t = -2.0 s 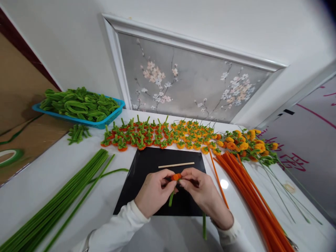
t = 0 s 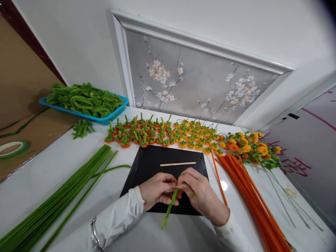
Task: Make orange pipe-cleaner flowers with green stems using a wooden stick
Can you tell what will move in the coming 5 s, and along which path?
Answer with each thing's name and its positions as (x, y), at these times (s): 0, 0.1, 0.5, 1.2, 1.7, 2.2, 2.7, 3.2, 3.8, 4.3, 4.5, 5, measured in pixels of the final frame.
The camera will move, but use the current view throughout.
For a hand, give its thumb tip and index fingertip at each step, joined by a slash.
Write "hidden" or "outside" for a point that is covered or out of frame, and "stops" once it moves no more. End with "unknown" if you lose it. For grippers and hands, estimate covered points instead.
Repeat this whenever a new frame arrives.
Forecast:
orange pipe-cleaner flower with green stem: (177, 191) (177, 189) (177, 182) (177, 175) (177, 177) (176, 186) (176, 178) (177, 175) (178, 177) (179, 179) (178, 181) (177, 184)
left hand: (184, 183)/(179, 188) (183, 181)/(179, 186) (184, 180)/(179, 185) (181, 176)/(177, 179) (179, 180)/(185, 175) (184, 182)/(184, 187) (179, 178)/(184, 175) (176, 172)/(180, 172) (177, 175)/(183, 173) (178, 176)/(183, 174) (180, 177)/(183, 177) (181, 175)/(180, 178)
right hand: (181, 182)/(178, 189) (184, 179)/(179, 184) (184, 181)/(182, 187) (186, 173)/(184, 181) (184, 181)/(180, 187) (180, 179)/(178, 182) (182, 182)/(180, 183) (181, 185)/(180, 179) (182, 180)/(183, 176) (183, 179)/(179, 177) (185, 180)/(180, 183) (186, 178)/(180, 179)

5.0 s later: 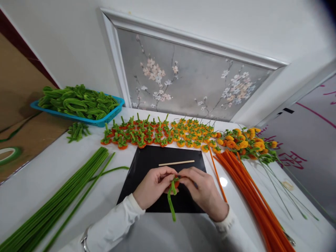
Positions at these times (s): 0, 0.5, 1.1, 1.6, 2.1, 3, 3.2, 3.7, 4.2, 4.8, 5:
right hand: (184, 177)/(178, 179) (182, 179)/(179, 187) (187, 175)/(185, 176) (184, 184)/(181, 181) (185, 175)/(186, 174) (182, 180)/(177, 183) (183, 183)/(175, 183) (180, 191)/(171, 192) (180, 182)/(176, 185) (185, 179)/(178, 181) (184, 178)/(178, 180)

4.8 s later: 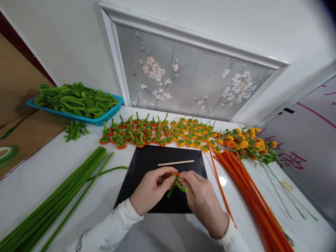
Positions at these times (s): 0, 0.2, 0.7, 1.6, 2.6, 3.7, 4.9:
orange pipe-cleaner flower with green stem: (176, 178) (176, 178) (176, 176) (173, 176) (173, 173) stops
left hand: (176, 177)/(179, 174) (175, 180)/(179, 174) (175, 175)/(177, 169) (174, 175)/(175, 170) (175, 168)/(175, 168) stops
right hand: (185, 180)/(177, 181) (184, 179)/(178, 181) (188, 173)/(186, 175) (176, 183)/(179, 177) (176, 168)/(175, 164) (180, 172)/(175, 171) (180, 171)/(176, 172)

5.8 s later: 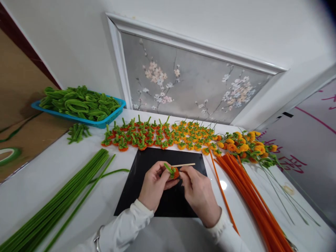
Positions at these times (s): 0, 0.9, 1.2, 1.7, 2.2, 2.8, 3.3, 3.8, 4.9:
orange pipe-cleaner flower with green stem: (173, 172) (176, 173) (178, 174) (176, 179) (176, 174) (177, 173) (175, 172) (175, 176) (176, 172)
left hand: (173, 168)/(171, 168) (177, 171)/(178, 169) (180, 177)/(182, 170) (176, 181)/(182, 174) (175, 179)/(177, 168) (174, 175)/(179, 166) (173, 177)/(180, 166) (172, 181)/(183, 163) (175, 174)/(181, 168)
right hand: (185, 173)/(181, 174) (183, 178)/(177, 178) (186, 176)/(178, 175) (186, 185)/(175, 182) (184, 172)/(178, 170) (186, 174)/(178, 173) (190, 170)/(186, 171) (182, 176)/(179, 179) (189, 178)/(178, 176)

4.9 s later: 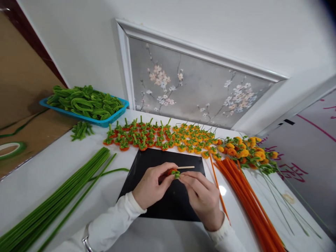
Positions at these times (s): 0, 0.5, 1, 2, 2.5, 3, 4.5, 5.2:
orange pipe-cleaner flower with green stem: (175, 174) (174, 172) (178, 166) (175, 174) (175, 175) (175, 173) (178, 179) (178, 181)
left hand: (174, 176)/(180, 170) (169, 172)/(177, 166) (173, 172)/(174, 161) (172, 176)/(176, 174) (173, 176)/(175, 180) (169, 175)/(178, 169) (174, 181)/(176, 191) (177, 181)/(179, 188)
right hand: (188, 181)/(178, 178) (184, 179)/(177, 175) (180, 173)/(177, 181) (183, 177)/(178, 175) (182, 179)/(179, 175) (173, 186)/(173, 195) (177, 186)/(175, 173) (183, 188)/(185, 170)

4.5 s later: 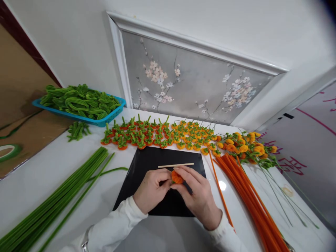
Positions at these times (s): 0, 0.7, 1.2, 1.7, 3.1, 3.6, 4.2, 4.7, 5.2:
left hand: (173, 179)/(176, 189) (175, 178)/(178, 186) (176, 179)/(179, 188) (177, 177)/(178, 187) (174, 178)/(177, 175) (176, 182)/(180, 176) (176, 183)/(182, 178) (174, 185)/(181, 177) (174, 186)/(182, 178)
right hand: (175, 183)/(173, 171) (182, 185)/(183, 168) (181, 182)/(176, 175) (187, 179)/(183, 175) (187, 179)/(181, 175) (187, 179)/(181, 183) (184, 180)/(183, 185) (184, 182)/(181, 183) (184, 181)/(181, 186)

